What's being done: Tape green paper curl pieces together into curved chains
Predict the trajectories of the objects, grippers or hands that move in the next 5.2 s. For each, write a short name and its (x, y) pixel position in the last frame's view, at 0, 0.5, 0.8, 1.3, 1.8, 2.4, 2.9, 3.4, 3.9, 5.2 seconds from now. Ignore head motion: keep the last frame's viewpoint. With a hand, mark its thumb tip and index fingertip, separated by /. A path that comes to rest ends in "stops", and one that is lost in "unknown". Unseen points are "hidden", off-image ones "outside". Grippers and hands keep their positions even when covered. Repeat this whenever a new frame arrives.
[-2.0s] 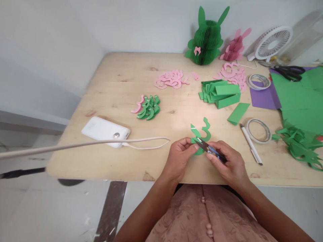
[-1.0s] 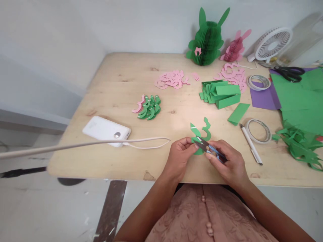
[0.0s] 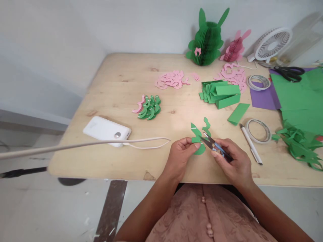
blue thread snips: (217, 148) (225, 148) (226, 151) (218, 154) (217, 156) (215, 156) (231, 155) (268, 149) (272, 153) (272, 153)
green paper curl with white tape strips: (197, 138) (200, 137) (199, 137) (198, 141) (199, 133) (199, 131) (199, 137) (197, 139) stops
left hand: (203, 144)/(201, 145) (200, 142)/(201, 147) (195, 141)/(197, 144) (201, 145)/(205, 141) (204, 147)/(207, 146) (204, 146)/(204, 148) (199, 149)/(201, 152) (199, 154)/(196, 156) (207, 162)/(202, 163) (187, 153)/(190, 149)
right hand: (212, 152)/(212, 144) (220, 151)/(220, 145) (221, 154)/(221, 147) (217, 159)/(216, 149) (215, 160)/(213, 151) (215, 161)/(213, 152) (231, 159)/(231, 150) (263, 150)/(266, 141) (238, 161)/(233, 155) (214, 154)/(212, 158)

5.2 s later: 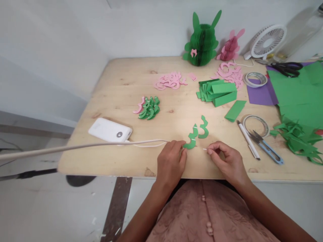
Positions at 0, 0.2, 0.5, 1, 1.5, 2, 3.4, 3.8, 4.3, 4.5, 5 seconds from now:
green paper curl with white tape strips: (192, 137) (193, 137) (190, 136) (191, 137) (191, 135) (201, 139) (202, 136) stops
small white tape strip: (204, 149) (205, 150) (204, 151) (204, 150) (204, 150) (201, 151) (199, 150) stops
left hand: (184, 150)/(187, 145) (186, 148)/(187, 145) (187, 149)/(187, 147) (187, 149)/(188, 149) (192, 149)/(192, 149) (200, 154)/(198, 151) (199, 148)/(200, 148) (199, 149)/(199, 150) stops
right hand: (209, 150)/(208, 153) (210, 151)/(208, 154) (209, 152)/(207, 155) (208, 152)/(207, 154) (207, 151)/(206, 154) (203, 151)/(202, 153) stops

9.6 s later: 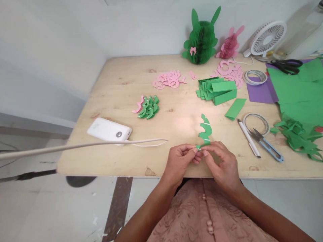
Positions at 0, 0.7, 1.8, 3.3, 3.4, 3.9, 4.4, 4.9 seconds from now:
green paper curl with white tape strips: (204, 134) (204, 135) (204, 136) (193, 138) (194, 138) (192, 137) (188, 137) (188, 138)
small white tape strip: (199, 149) (199, 148) (199, 151) (191, 149) (191, 149) hidden hidden hidden
left hand: (200, 149)/(201, 151) (200, 150)/(199, 150) (201, 150)/(200, 153) (185, 148)/(188, 143) (185, 147)/(188, 144) (191, 151)/(191, 149) (188, 150)/(187, 147) (187, 150)/(186, 145)
right hand: (205, 152)/(201, 152) (210, 151)/(205, 150) (200, 151)/(201, 153) (207, 144)/(204, 143) (210, 146)/(206, 144) (220, 158)/(215, 155) (268, 155)/(264, 149) (260, 147)/(263, 139)

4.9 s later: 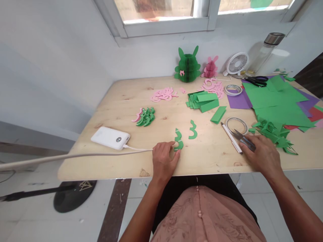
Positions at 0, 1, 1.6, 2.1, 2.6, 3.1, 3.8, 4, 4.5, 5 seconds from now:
blue thread snips: (245, 141) (263, 135) (261, 136) (257, 131) (258, 131) (257, 131) (258, 131) (258, 131) (258, 132) (260, 132)
left hand: (177, 150)/(175, 145) (240, 131)/(239, 133) stops
right hand: (242, 143)/(244, 137) (259, 140)/(261, 136) (258, 139)/(259, 136) (256, 136)/(255, 132) (257, 136)/(257, 132) stops

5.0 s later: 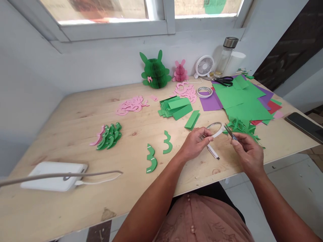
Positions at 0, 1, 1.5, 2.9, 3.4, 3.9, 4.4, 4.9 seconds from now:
blue thread snips: (232, 135) (231, 137) (231, 137) (238, 140) (239, 143) (235, 150) (202, 163) (186, 172)
thin white tape roll: (213, 130) (214, 129) (214, 129) (213, 129) (213, 130) (214, 135) (213, 137) (213, 137)
left hand: (213, 138)/(212, 139) (213, 137)/(213, 138) (213, 137)/(212, 138) (213, 138)/(212, 139) (216, 140)/(216, 140) (215, 142)/(217, 140) (163, 177)/(167, 173) (151, 177)/(154, 171)
right hand: (231, 141)/(231, 136) (230, 142)/(229, 138) (231, 142)/(230, 137) (235, 143)/(236, 139) (235, 147)/(236, 141) (231, 154)/(233, 146) (201, 169)/(200, 161) (187, 179)/(185, 170)

